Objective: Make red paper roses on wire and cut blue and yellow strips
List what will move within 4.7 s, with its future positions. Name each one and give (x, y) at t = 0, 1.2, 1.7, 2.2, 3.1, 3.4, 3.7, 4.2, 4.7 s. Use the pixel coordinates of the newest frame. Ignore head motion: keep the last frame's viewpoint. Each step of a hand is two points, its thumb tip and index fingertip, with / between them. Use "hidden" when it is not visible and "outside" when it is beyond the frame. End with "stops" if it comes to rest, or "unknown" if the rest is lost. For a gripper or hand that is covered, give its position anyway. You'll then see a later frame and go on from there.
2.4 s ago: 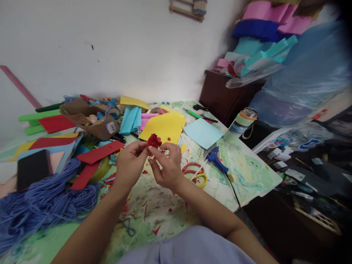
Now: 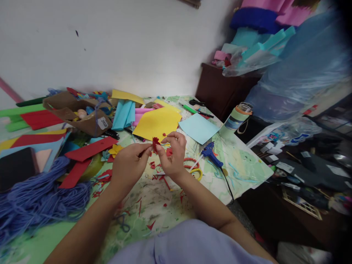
red paper rose on wire: (156, 143) (153, 155) (154, 157) (157, 160) (157, 160) (157, 160) stops
blue hot glue gun: (211, 154) (209, 150) (205, 152) (177, 169) (173, 169) stops
left hand: (151, 148)/(153, 147) (146, 156)/(147, 161) (144, 155)/(143, 162) (144, 159)/(145, 166) stops
right hand: (159, 145)/(161, 142) (214, 158)/(213, 155) (201, 158)/(202, 160) (170, 177)/(182, 182) (167, 177)/(179, 184) (166, 176)/(179, 184) (165, 177)/(179, 184) (166, 177)/(177, 185) (164, 179)/(175, 185)

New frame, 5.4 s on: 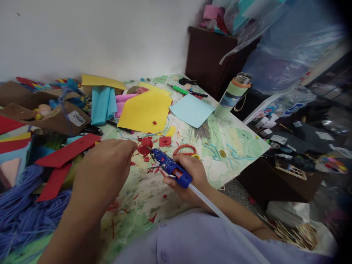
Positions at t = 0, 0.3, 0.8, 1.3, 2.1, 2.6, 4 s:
red paper rose on wire: (145, 146) (148, 152) (148, 153) (148, 151) (77, 103) outside (55, 97)
blue hot glue gun: (169, 165) (167, 166) (165, 169) (164, 171) (176, 161) (200, 147) (223, 135)
left hand: (130, 149)/(132, 154) (130, 157)/(138, 159) (129, 160)/(137, 162) (129, 161)/(138, 165) (73, 121)/(67, 118) (1, 118)/outside (83, 124)/(73, 124)
right hand: (160, 181)/(171, 170) (155, 178)/(174, 174) (154, 180)/(173, 174) (153, 182)/(171, 175) (168, 168)/(180, 169) (195, 148)/(200, 151) (223, 138)/(224, 133)

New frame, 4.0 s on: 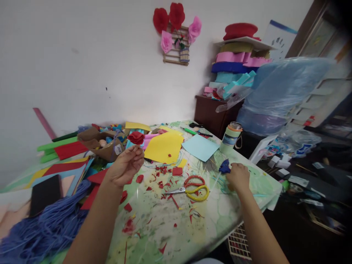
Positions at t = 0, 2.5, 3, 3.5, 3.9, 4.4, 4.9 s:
red paper rose on wire: (136, 138) (176, 153) (177, 154) (176, 154) (175, 155) (175, 155) (167, 158)
black smartphone: hidden hidden (5, 182) (41, 180) (50, 180) (50, 180) (52, 188)
right hand: (228, 172)/(228, 167) (165, 179)/(165, 178) (165, 179)/(165, 178) (165, 181)/(164, 179) (163, 181)/(164, 180) (163, 181)/(164, 180) (164, 187)/(160, 184)

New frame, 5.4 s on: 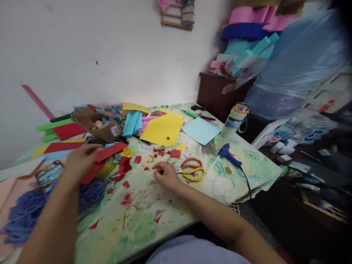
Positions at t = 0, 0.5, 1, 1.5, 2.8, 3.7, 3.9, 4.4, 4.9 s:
red paper rose on wire: (125, 164) (170, 137) (156, 138) (148, 139) (155, 142) (146, 147) (145, 149) (141, 140) (140, 143)
left hand: (120, 156)/(117, 154) (96, 158)/(98, 159) (151, 155)/(151, 155) (147, 148)/(146, 149) (151, 150)/(151, 149) (148, 152)/(143, 147) (150, 154)/(143, 146) (144, 150)/(142, 150) (141, 151)/(139, 151)
right hand: (155, 174)/(152, 170) (166, 162)/(167, 163) (155, 175)/(150, 179) (150, 176)/(147, 178) (150, 171)/(151, 169) (154, 173)/(153, 175) (155, 172)/(153, 175) (154, 175)/(152, 178) (152, 178)/(148, 179)

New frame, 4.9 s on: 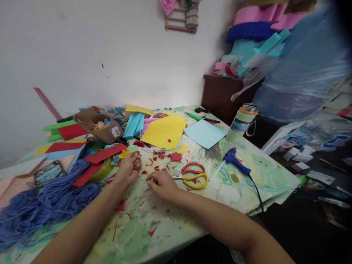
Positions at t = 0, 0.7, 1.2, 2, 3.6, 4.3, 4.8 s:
red paper rose on wire: (139, 144) (87, 134) (127, 150) hidden (129, 159) stops
blue hot glue gun: (234, 159) (234, 159) (234, 159) (234, 159) (277, 182) (255, 168) (255, 168)
scissors with red and yellow handles: (190, 176) (190, 176) (190, 176) (190, 176) (190, 176) (178, 177) (168, 195)
left hand: (139, 153)/(137, 153) (93, 140)/(95, 139) (119, 161)/(118, 157) unknown
right hand: (149, 183)/(144, 184) (140, 199)/(137, 200) (189, 182)/(183, 174) (180, 181)/(176, 171) (237, 164)/(242, 157) (179, 179)/(174, 166) (152, 198)/(154, 183)

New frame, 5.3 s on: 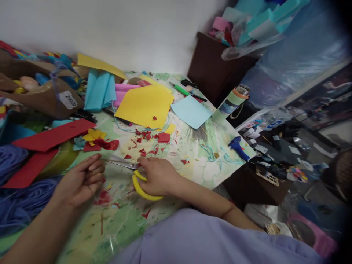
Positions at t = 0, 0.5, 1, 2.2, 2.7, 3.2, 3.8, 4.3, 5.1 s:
red paper rose on wire: (105, 144) (109, 146) (112, 146) (110, 145) (114, 147) (113, 147) (114, 147) (114, 147) (126, 138)
scissors with red and yellow handles: (139, 173) (134, 174) (132, 169) (130, 169) (130, 169) (129, 170) (130, 170) (131, 169) (144, 174)
left hand: (101, 158)/(92, 163) (106, 160)/(103, 158) (108, 158)/(104, 159) (106, 157)/(101, 159) (112, 158)/(108, 159) (113, 158)/(109, 158) stops
right hand: (133, 184)/(139, 168) (133, 181)/(137, 167) (130, 177)/(135, 165) (127, 178)/(136, 168) (124, 176)/(135, 167) (124, 176)/(134, 167) (123, 176)/(135, 169) (123, 175)/(137, 169) (156, 175)/(155, 170)

